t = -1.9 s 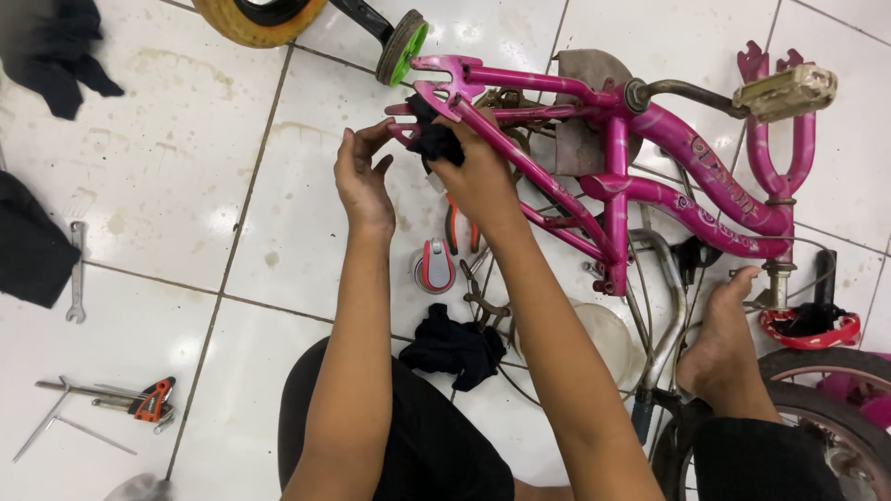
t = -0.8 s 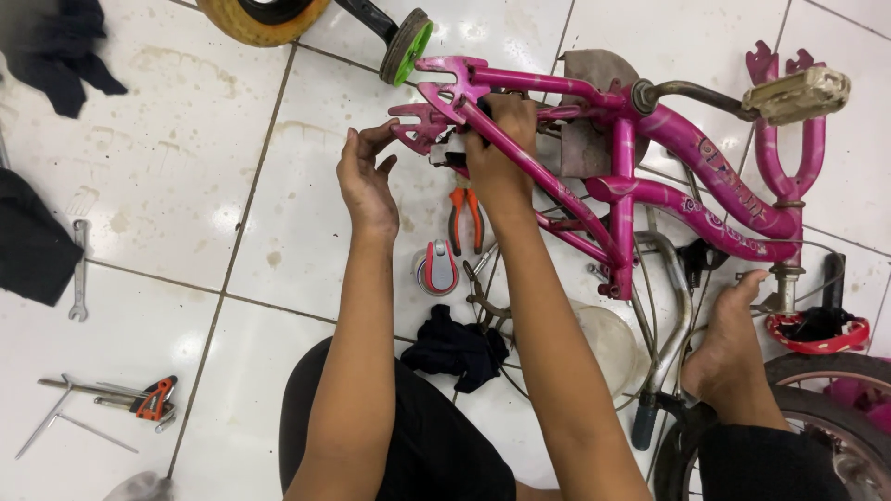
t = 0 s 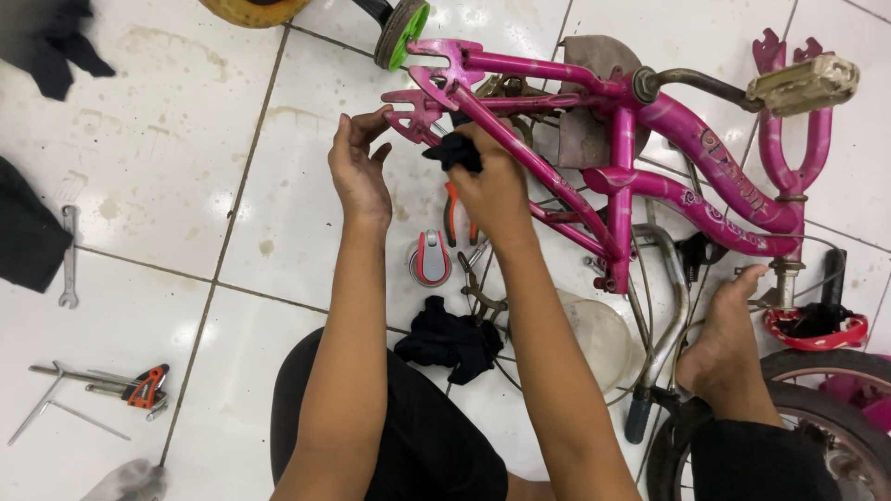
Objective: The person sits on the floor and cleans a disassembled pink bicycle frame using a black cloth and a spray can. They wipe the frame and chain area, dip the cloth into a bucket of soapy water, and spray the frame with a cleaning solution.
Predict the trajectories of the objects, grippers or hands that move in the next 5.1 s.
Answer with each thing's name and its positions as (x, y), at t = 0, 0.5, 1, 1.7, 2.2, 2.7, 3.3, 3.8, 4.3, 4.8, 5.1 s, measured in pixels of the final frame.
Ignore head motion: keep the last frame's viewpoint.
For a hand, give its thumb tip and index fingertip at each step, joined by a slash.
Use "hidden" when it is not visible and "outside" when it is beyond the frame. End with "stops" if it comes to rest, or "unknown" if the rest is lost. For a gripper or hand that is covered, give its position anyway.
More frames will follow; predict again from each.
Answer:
small black wiping cloth: (454, 150) (451, 169) (442, 166) (521, 210) (678, 337) (565, 346) (552, 358) stops
translucent white plastic bucket: (594, 342) (594, 342) (594, 342) (594, 342) (594, 342) (577, 354) (572, 345) (568, 353) (567, 350) (568, 352) (575, 366)
left hand: (344, 118)/(385, 116) (340, 116)/(382, 116) (344, 114)/(385, 113) (338, 148)/(355, 118) (601, 410)/(554, 413) (543, 362)/(511, 375) (542, 362)/(532, 374) (544, 352)/(523, 366) (545, 335)/(523, 353) (532, 345)/(521, 353) (539, 362)/(529, 365)
right hand: (454, 164)/(456, 126) (461, 189)/(450, 156) (453, 181)/(436, 152) (520, 230)/(509, 207) (693, 370)/(675, 361) (586, 363)/(588, 343) (613, 336)/(614, 316) (615, 355)/(619, 339) (608, 354)/(620, 345) (606, 358)/(619, 345) (609, 368)/(626, 354)

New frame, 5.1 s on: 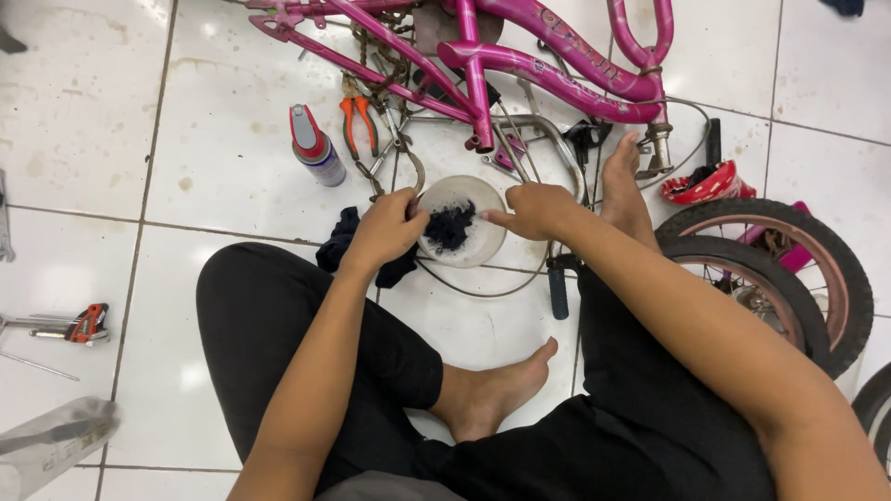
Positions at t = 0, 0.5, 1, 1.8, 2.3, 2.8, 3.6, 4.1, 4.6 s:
blue spray can with red cap: (316, 147) (316, 147) (302, 143) (385, 195) (372, 192) (382, 186) (381, 163) (479, 98) (453, 99)
left hand: (421, 214)/(415, 222) (320, 189)/(256, 147) (326, 158)/(299, 130) (388, 226)/(395, 166) (383, 225)/(387, 161) (397, 213)/(391, 165) (395, 186)/(376, 150) (466, 143)/(468, 95) (466, 133)/(456, 81)
right hand: (487, 214)/(512, 213) (463, 165)/(474, 101) (463, 162)/(480, 101) (407, 194)/(380, 169) (414, 161)/(401, 131) (380, 167)/(380, 149) (360, 181)/(376, 133) (488, 58)/(485, 43) (465, 31)/(436, 62)

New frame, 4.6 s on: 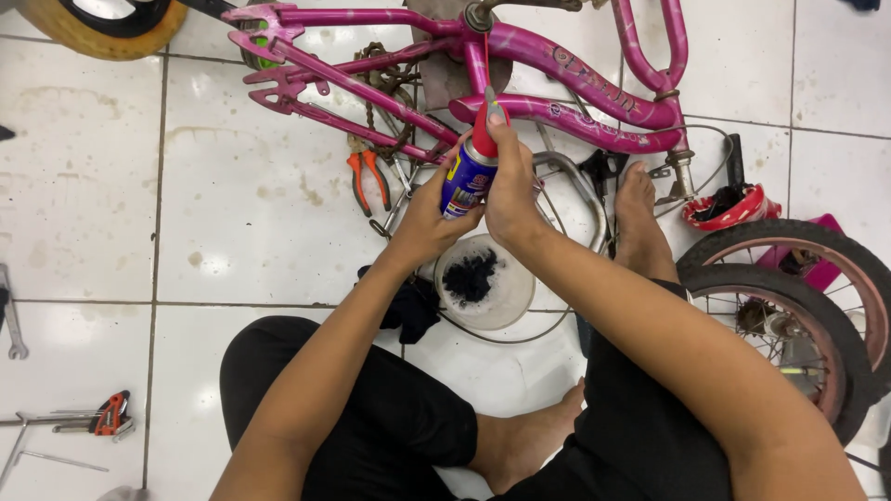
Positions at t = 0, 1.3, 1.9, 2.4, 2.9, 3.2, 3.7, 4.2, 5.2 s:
blue spray can with red cap: (473, 167) (474, 148) (469, 146) (467, 147) (466, 148) (465, 148) (465, 149) (461, 152) (440, 192)
left hand: (492, 208)/(476, 151) (490, 192)/(477, 160) (486, 193)/(476, 165) (488, 192)/(472, 171) (486, 192)/(471, 173) (485, 194)/(470, 172) (484, 194)/(469, 170) (478, 203)/(469, 173) (453, 229)/(437, 170)
right hand: (489, 115)/(457, 141) (496, 95)/(467, 121) (492, 94)/(459, 123) (481, 94)/(450, 126) (474, 97)/(444, 127) (473, 97)/(443, 127) (471, 97)/(443, 126) (468, 96)/(441, 128) (467, 127)/(457, 83)

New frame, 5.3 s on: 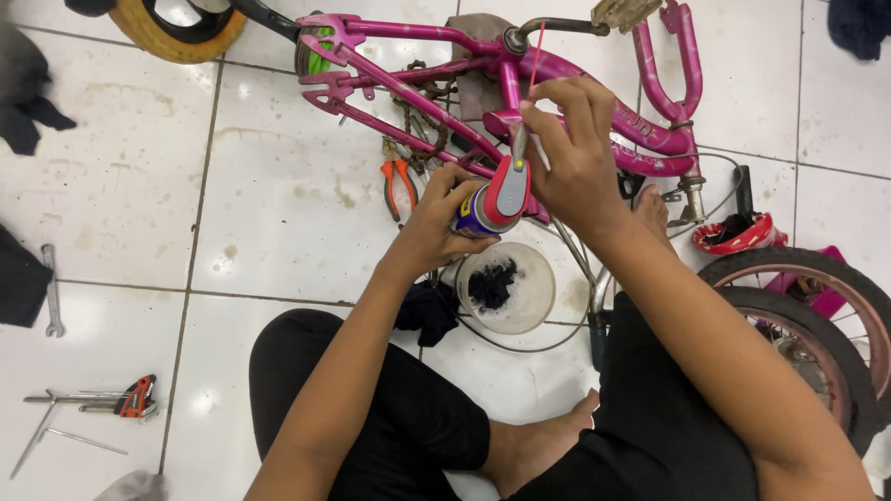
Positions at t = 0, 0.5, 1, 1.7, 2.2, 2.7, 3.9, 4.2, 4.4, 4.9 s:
blue spray can with red cap: (491, 203) (517, 221) (510, 218) (496, 212) (491, 211) (484, 214) (325, 208) stops
left hand: (499, 243)/(491, 187) (520, 258)/(509, 205) (512, 251)/(503, 200) (501, 233)/(473, 181) (502, 233)/(474, 159) (490, 240)/(482, 194) (339, 279)/(309, 261) (480, 282)/(434, 263) (511, 273)/(471, 253) (454, 265)/(459, 250)
right hand: (515, 120)/(520, 108) (559, 140)/(559, 150) (529, 173)/(527, 162) (483, 231)/(501, 170) (474, 233)/(500, 160) (469, 243)/(487, 164) (451, 247)/(448, 233) (498, 220)/(500, 215) (527, 241)/(524, 232) (543, 287)/(535, 263)

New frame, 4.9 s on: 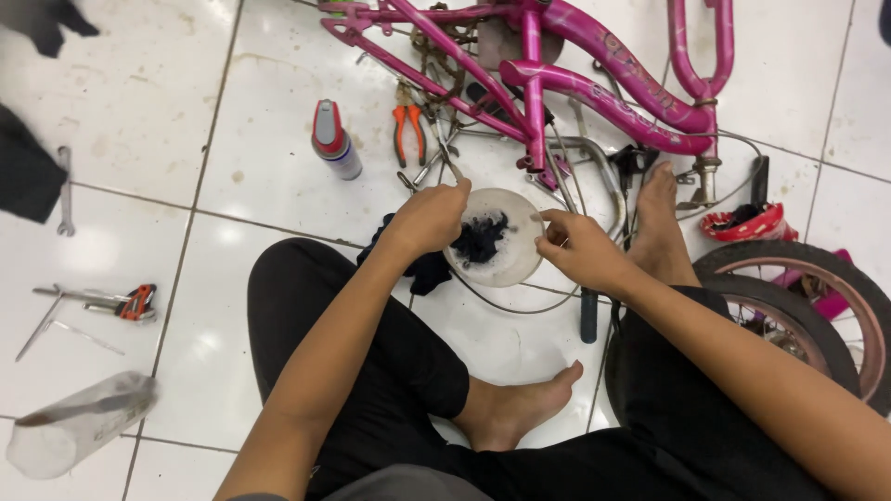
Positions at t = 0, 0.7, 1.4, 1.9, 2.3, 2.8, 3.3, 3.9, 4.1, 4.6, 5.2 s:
small black wiping cloth: (480, 238) (207, 245) stops
translucent white plastic bucket: (494, 238) (205, 248) (187, 245) stops
crumpled dark navy cloth: (418, 264) (418, 264) (418, 264) (419, 261) (424, 249) (261, 176) (252, 183) (244, 182) stops
metal brake caliper with cable: (434, 174) (434, 174) (434, 174) (434, 174) (434, 174) (434, 174) (434, 174) (418, 210) (422, 209) (425, 217) (426, 219)
left hand: (454, 212)/(461, 199) (133, 236)/(136, 234) (139, 249)/(144, 249) (381, 252)/(375, 228) (394, 242)/(399, 216) (253, 202)/(225, 153) (239, 171)/(234, 154) (411, 274)/(416, 253) (436, 277)/(439, 252) (397, 274)/(404, 254) (405, 301)/(405, 272)
right hand: (538, 242)/(535, 220) (254, 225)/(245, 194) (208, 203)/(205, 195) (387, 258)/(395, 228) (398, 238)/(403, 222) (243, 192)/(244, 169) (307, 211)/(307, 210) (425, 233)/(431, 229) (447, 236)/(450, 231) (460, 183)/(462, 185) (447, 235)/(459, 224)

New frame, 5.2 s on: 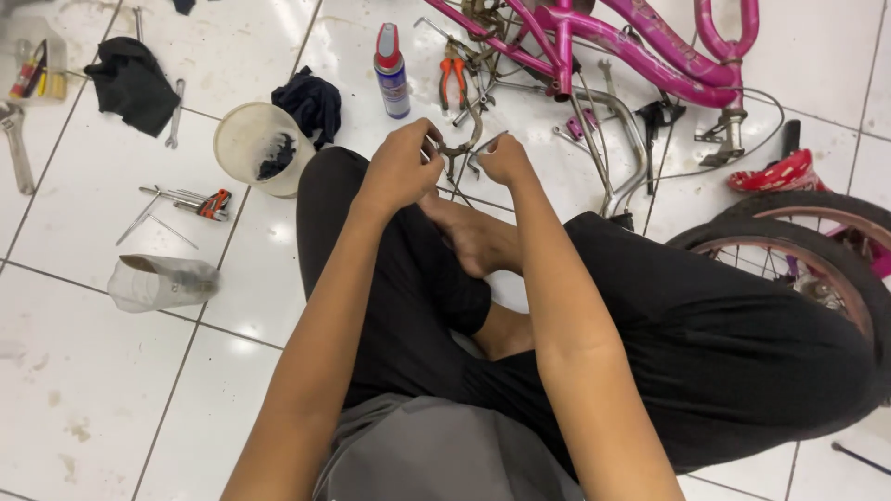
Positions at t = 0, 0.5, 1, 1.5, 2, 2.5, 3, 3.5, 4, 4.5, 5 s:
pink plastic parts box: (859, 246) (859, 246) (859, 246) (859, 246) (844, 255) (824, 264) (865, 206) (848, 155) (860, 136) (850, 142) (866, 131)
left hand: (437, 159)/(439, 140) (573, 164)/(562, 141) (664, 208)/(672, 195) (673, 206)/(678, 203) (697, 219)/(707, 215) (700, 222)/(708, 217) (689, 213)/(697, 210) (688, 197)/(697, 191) (687, 185)/(699, 181) (673, 177)/(685, 172) (669, 172)/(680, 167)
right hand: (478, 157)/(490, 153) (546, 162)/(549, 160) (748, 201)/(739, 186) outside (888, 218)/outside (850, 233)/(870, 241) (853, 196)/(871, 186) (823, 159)/(812, 160) (853, 150)/(846, 148) (839, 162)/(854, 167) (852, 157)/(867, 152)

